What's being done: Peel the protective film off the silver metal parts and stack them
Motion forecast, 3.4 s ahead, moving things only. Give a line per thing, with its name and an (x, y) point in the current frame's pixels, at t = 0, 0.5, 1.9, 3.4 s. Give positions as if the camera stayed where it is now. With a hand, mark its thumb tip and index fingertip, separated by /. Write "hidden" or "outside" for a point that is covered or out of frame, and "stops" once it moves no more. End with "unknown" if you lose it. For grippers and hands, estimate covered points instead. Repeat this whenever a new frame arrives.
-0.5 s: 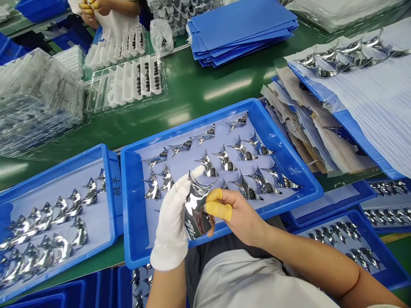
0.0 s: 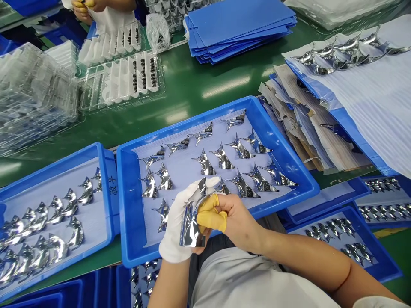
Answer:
left hand: (197, 183)/(211, 201) (182, 191)/(192, 177) (181, 184)/(186, 175) (205, 152)/(201, 154)
right hand: (194, 223)/(202, 223) (201, 218)/(207, 224) (204, 200)/(208, 212) (220, 186)/(214, 182)

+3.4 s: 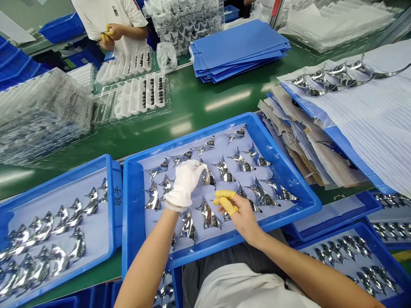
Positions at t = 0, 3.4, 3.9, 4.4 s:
curved silver metal part: (207, 175) hidden (409, 60) (409, 60)
curved silver metal part: (158, 169) (160, 166) (165, 171) (172, 177)
left hand: (207, 165)/(203, 166) (157, 165)/(153, 165) unknown

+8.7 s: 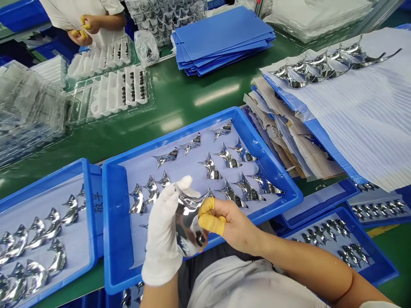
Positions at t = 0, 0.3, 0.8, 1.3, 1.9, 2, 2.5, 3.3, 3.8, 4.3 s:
curved silver metal part: (191, 222) (194, 215) (192, 218) (194, 217) (184, 193) (174, 184) (183, 180) (181, 177) stops
curved silver metal part: (211, 169) (211, 169) (211, 169) (211, 169) (211, 169) (211, 169) (211, 169) (206, 182) (197, 204) (190, 209)
left hand: (175, 193)/(184, 183) (182, 217)/(172, 201) (176, 203)/(176, 189) (185, 195)/(185, 182) (178, 177)/(176, 183) (173, 170)/(168, 178) (180, 163)/(176, 163) (198, 169)/(199, 165) (170, 193)/(182, 186) (181, 200)/(180, 182)
right hand: (197, 219)/(203, 225) (201, 216)/(203, 221) (199, 224)/(203, 229) (202, 209)/(205, 220) (202, 198)/(200, 195) (203, 197)/(201, 195) (210, 196)/(208, 197) (214, 180)/(207, 189) (206, 210)/(202, 207) (208, 221)/(198, 226)

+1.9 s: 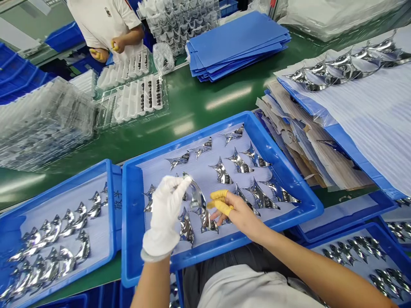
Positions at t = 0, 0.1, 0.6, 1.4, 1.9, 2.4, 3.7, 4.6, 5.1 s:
curved silver metal part: (196, 197) (187, 187) (194, 184) (194, 181) stops
curved silver metal part: (222, 172) (222, 172) (222, 172) (218, 187) (208, 209) (202, 213) (212, 219) (218, 212) (221, 217)
left hand: (191, 180)/(189, 186) (186, 173)/(181, 181) (192, 167)/(188, 167) (210, 174)/(210, 170) (183, 196)/(194, 190) (193, 203)/(192, 185) (204, 193)/(204, 183) (208, 186)/(207, 176) (211, 187)/(210, 179)
right hand: (213, 202)/(211, 199) (215, 202)/(212, 200) (221, 201)/(219, 202) (226, 185)/(219, 194) (218, 215)/(214, 212) (219, 226)/(209, 230) (221, 214)/(220, 214) (230, 207)/(227, 206) (224, 209)/(227, 212)

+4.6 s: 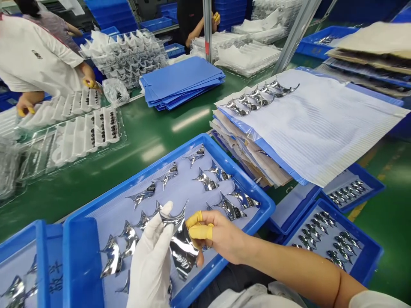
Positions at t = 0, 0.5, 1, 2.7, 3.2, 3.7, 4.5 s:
curved silver metal part: (182, 244) (187, 248) (185, 254) (299, 66) (276, 80) stops
curved silver metal part: (143, 195) (143, 195) (143, 195) (143, 195) (143, 195) (139, 193) (178, 235)
left hand: (167, 220)/(167, 208) (171, 219)/(172, 210) (174, 224)/(173, 213) unknown
right hand: (189, 236)/(189, 234) (181, 242)/(190, 241) (183, 244)/(191, 245) (287, 79)/(293, 73) unknown

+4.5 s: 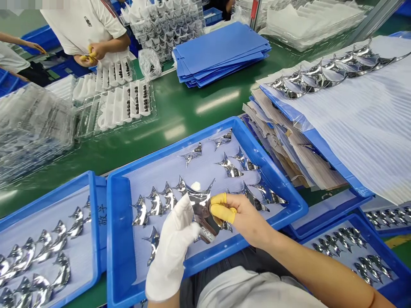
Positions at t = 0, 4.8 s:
curved silver metal part: (193, 154) (206, 220)
left hand: (195, 213)/(194, 196) (179, 215)/(189, 200)
right hand: (207, 210)/(214, 216) (203, 234)/(201, 233)

